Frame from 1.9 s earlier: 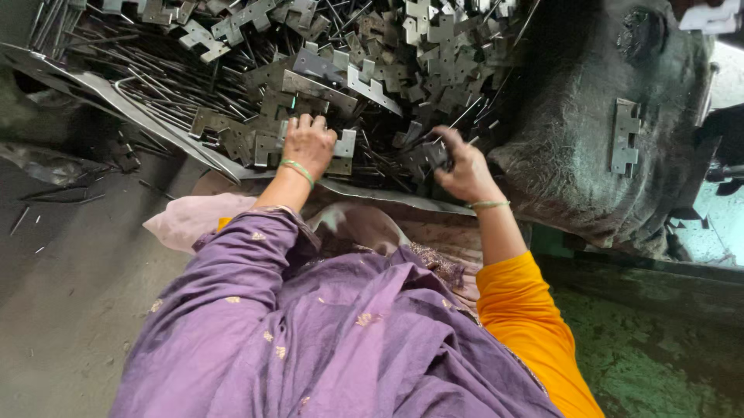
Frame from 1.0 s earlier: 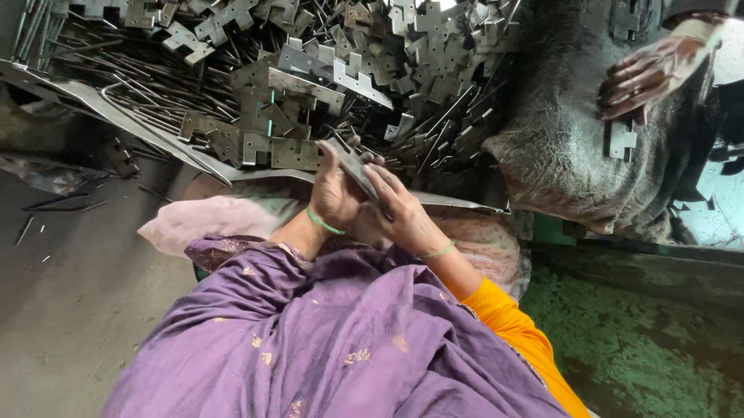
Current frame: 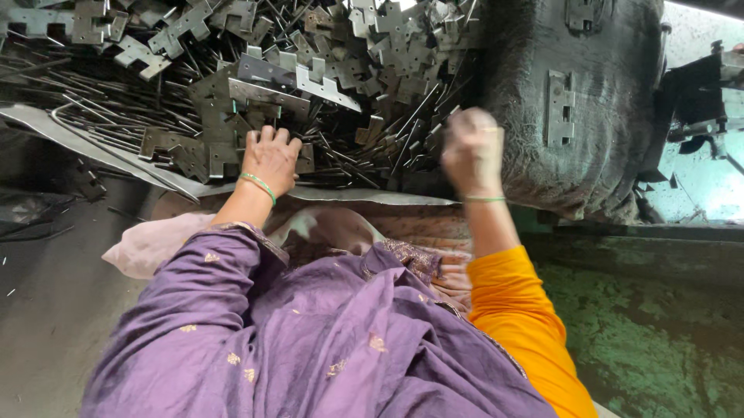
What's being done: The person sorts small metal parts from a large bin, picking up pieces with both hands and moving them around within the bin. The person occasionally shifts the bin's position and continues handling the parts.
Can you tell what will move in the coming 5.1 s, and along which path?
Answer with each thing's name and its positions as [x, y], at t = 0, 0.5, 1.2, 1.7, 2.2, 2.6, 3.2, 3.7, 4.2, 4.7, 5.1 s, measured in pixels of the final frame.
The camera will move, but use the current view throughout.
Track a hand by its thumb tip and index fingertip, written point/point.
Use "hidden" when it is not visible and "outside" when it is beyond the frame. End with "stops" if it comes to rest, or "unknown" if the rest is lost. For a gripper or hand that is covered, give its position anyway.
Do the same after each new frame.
notched steel hinge leaf: [288, 157] [287, 140] [266, 147] [245, 135] [252, 135] [299, 118] [282, 114] [294, 179] [360, 140] [546, 104] [533, 116]
notched steel hinge leaf: hidden hidden [371, 175] [376, 175] [373, 176] [370, 176] [395, 177] [374, 167] [365, 147] [548, 109] [539, 118]
notched steel hinge leaf: hidden hidden hidden hidden hidden hidden hidden hidden [248, 153] [267, 158] [263, 110]
left hand: [294, 177]/[293, 150] [295, 148]/[296, 125] [280, 130]/[267, 101] [256, 115]/[254, 107] [274, 162]/[278, 132] [310, 131]/[317, 115] [305, 119]/[300, 114] [316, 148]/[326, 137] [345, 171]/[331, 131] [250, 151]/[236, 139] [239, 120]/[228, 114]
right hand: [456, 130]/[454, 128] [402, 164]/[419, 152] [412, 158]/[411, 151] [393, 174]/[404, 156] [390, 176]/[395, 165] [387, 179]/[391, 166] [408, 169]/[419, 156] [396, 148]/[403, 119] [392, 160]/[388, 134] [540, 133]/[552, 100] [376, 134]/[366, 112]

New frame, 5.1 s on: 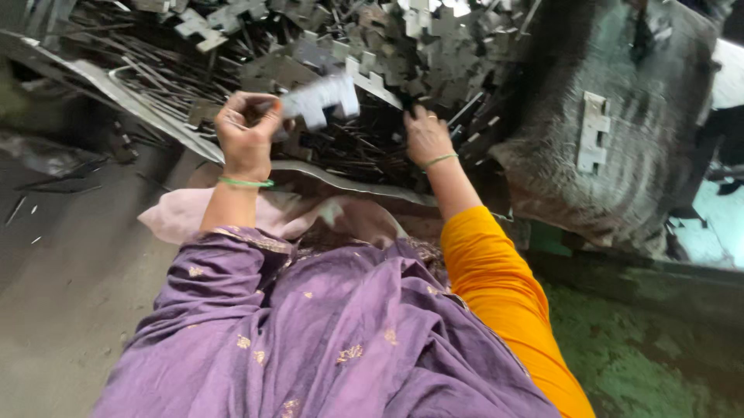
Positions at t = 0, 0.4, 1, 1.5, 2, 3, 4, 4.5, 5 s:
notched steel hinge leaf: [316, 101] [254, 103] [317, 135] [294, 154] [345, 151] [588, 130] stops
notched steel hinge leaf: hidden [414, 128] [400, 120] [432, 166] [353, 157] [594, 132] stops
notched steel hinge leaf: hidden hidden hidden hidden hidden [276, 109] [259, 77] [324, 149] [307, 116]
notched steel hinge leaf: hidden hidden hidden hidden hidden hidden [398, 146] [418, 146] [430, 158]
left hand: [287, 108]/[278, 100] [285, 132]/[277, 87] [322, 132]/[320, 135] [314, 140]/[316, 129] [364, 161]/[368, 149] [274, 142]/[269, 107] [284, 79]/[287, 49] [342, 163]/[336, 153] [321, 118]/[316, 116]
right hand: [412, 136]/[405, 113] [428, 122]/[416, 115] [420, 106]/[415, 94] [427, 171]/[430, 130] [372, 186]/[358, 151] [445, 145]/[436, 120] [433, 145]/[436, 142] [433, 172]/[439, 170] [442, 176]/[454, 161]

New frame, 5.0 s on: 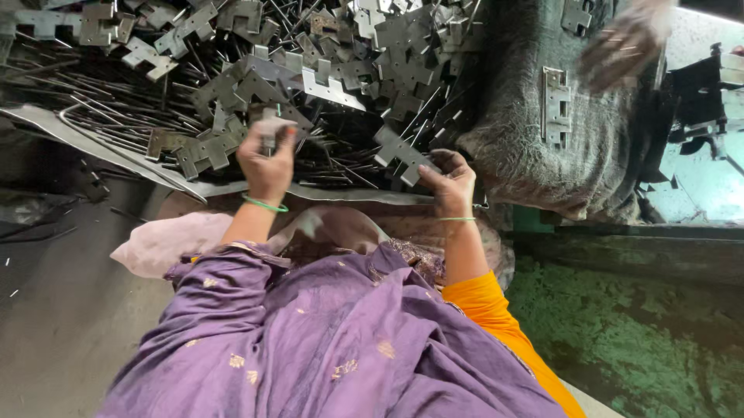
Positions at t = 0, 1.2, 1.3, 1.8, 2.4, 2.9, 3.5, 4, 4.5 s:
notched steel hinge leaf: [272, 131] [538, 113] [583, 82] [573, 105] stops
notched steel hinge leaf: [403, 154] [545, 117] [590, 86] [578, 108] stops
notched steel hinge leaf: hidden hidden [228, 119] [234, 129] [254, 105] [345, 160] [309, 117] [341, 178] [493, 100]
notched steel hinge leaf: hidden hidden hidden hidden [426, 134] [427, 154] [463, 163] [372, 164] [497, 105]
left hand: [291, 129]/[285, 128] [244, 148]/[209, 102] [227, 144]/[207, 112] [238, 145]/[220, 131] [278, 114]/[280, 109] [344, 171]/[347, 163] [336, 133]/[330, 130] [328, 153]/[353, 148] [308, 167]/[286, 148]
right hand: [421, 168]/[430, 152] [517, 122]/[531, 95] [571, 98]/[605, 76] [429, 125]/[436, 112] [420, 157]/[425, 131] [442, 163]/[452, 142] [478, 144]/[472, 143] [383, 186]/[383, 150] [493, 136]/[498, 107]

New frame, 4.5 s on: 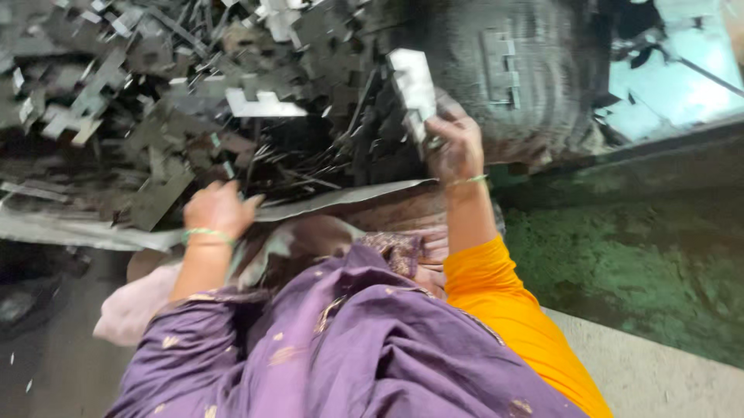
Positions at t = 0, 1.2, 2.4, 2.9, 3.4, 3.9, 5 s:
notched steel hinge leaf: [412, 93] [525, 98] [525, 98] hidden hidden hidden hidden
notched steel hinge leaf: [416, 98] [530, 99] [530, 99] hidden hidden hidden hidden
notched steel hinge leaf: hidden [238, 164] [244, 179] [263, 225] [384, 96] [470, 94] [470, 94]
notched steel hinge leaf: hidden hidden [349, 207] [274, 224] [391, 98] [477, 94] [477, 94]
notched steel hinge leaf: hidden hidden hidden hidden hidden [175, 176] [228, 195]
left hand: [263, 202]/[238, 189] [259, 167]/[256, 164] [267, 151]/[266, 144] [264, 182]/[301, 172] [208, 190]/[164, 173] [184, 177]/[179, 181] [218, 202]/[226, 200]
right hand: [430, 126]/[427, 96] [397, 144]/[391, 134] [385, 195]/[379, 179] [301, 203]/[273, 179] [405, 111]/[413, 78] [419, 99]/[413, 77] [366, 153]/[360, 151]

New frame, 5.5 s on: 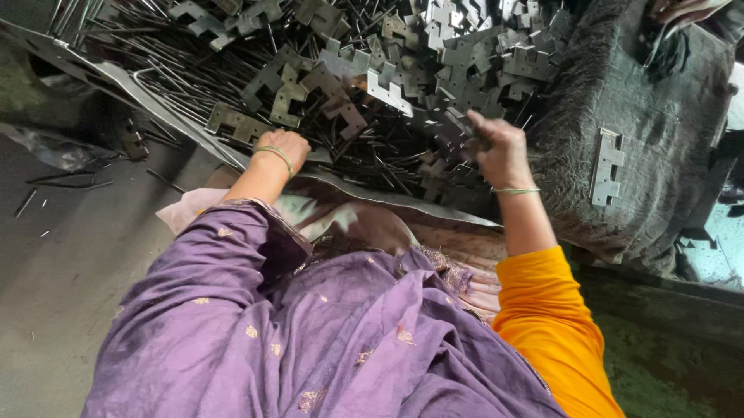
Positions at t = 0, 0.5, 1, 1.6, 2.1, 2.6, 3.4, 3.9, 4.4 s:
notched steel hinge leaf: [291, 145] [289, 111] [350, 167] [417, 154] [615, 116] [592, 151] hidden hidden hidden
notched steel hinge leaf: [459, 134] [476, 127] [435, 165] [421, 158] [616, 121] [599, 154] hidden hidden hidden
notched steel hinge leaf: [238, 124] [238, 124] [238, 124] [238, 124] [230, 113] [286, 116] [325, 115] [340, 159] [460, 140]
notched steel hinge leaf: hidden hidden hidden hidden hidden [423, 152] [444, 178] [428, 166] [464, 146]
left hand: [297, 152]/[299, 154] [310, 121]/[313, 118] [358, 155]/[377, 145] [351, 152]/[335, 132] [259, 144]/[243, 124] [243, 94]/[260, 95] [323, 116]/[322, 103] [340, 145]/[349, 130] [381, 150]/[366, 106]
right hand: [466, 146]/[468, 116] [513, 126]/[520, 121] [437, 171]/[458, 118] [427, 179]/[422, 145] [602, 154]/[630, 114] [417, 158]/[424, 140] [460, 179]/[469, 159] [422, 176]/[445, 135] [474, 159]/[472, 132]

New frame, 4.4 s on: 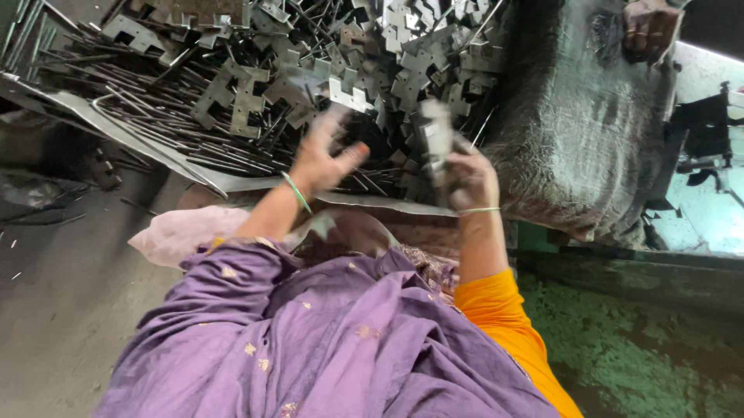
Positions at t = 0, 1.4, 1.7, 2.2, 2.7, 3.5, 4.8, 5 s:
notched steel hinge leaf: [435, 139] [566, 133] [566, 133] hidden hidden hidden hidden hidden
notched steel hinge leaf: [439, 144] [573, 135] [573, 135] hidden hidden hidden hidden hidden
notched steel hinge leaf: hidden [303, 142] [303, 146] [231, 127] [333, 166] [578, 104] [573, 129] [573, 129]
notched steel hinge leaf: hidden [405, 152] [406, 162] [424, 152] [386, 148] [581, 108] [579, 131] [579, 131]
notched steel hinge leaf: hidden hidden hidden hidden hidden [227, 76] [269, 112] [316, 146]
thin steel hinge pin: hidden hidden hidden [274, 127] [343, 168] hidden hidden hidden
left hand: [359, 154]/[341, 112] [325, 151]/[309, 135] [313, 154]/[306, 139] [239, 109]/[241, 113] [328, 145]/[345, 134] [248, 113]/[218, 82] [277, 128]/[281, 114] [315, 156]/[320, 143]
right hand: [450, 156]/[446, 130] [422, 150]/[425, 143] [427, 152]/[430, 151] [446, 162]/[444, 162] [392, 173]/[397, 142] [570, 134]/[590, 101] [453, 151]/[461, 127] [453, 169]/[461, 130]

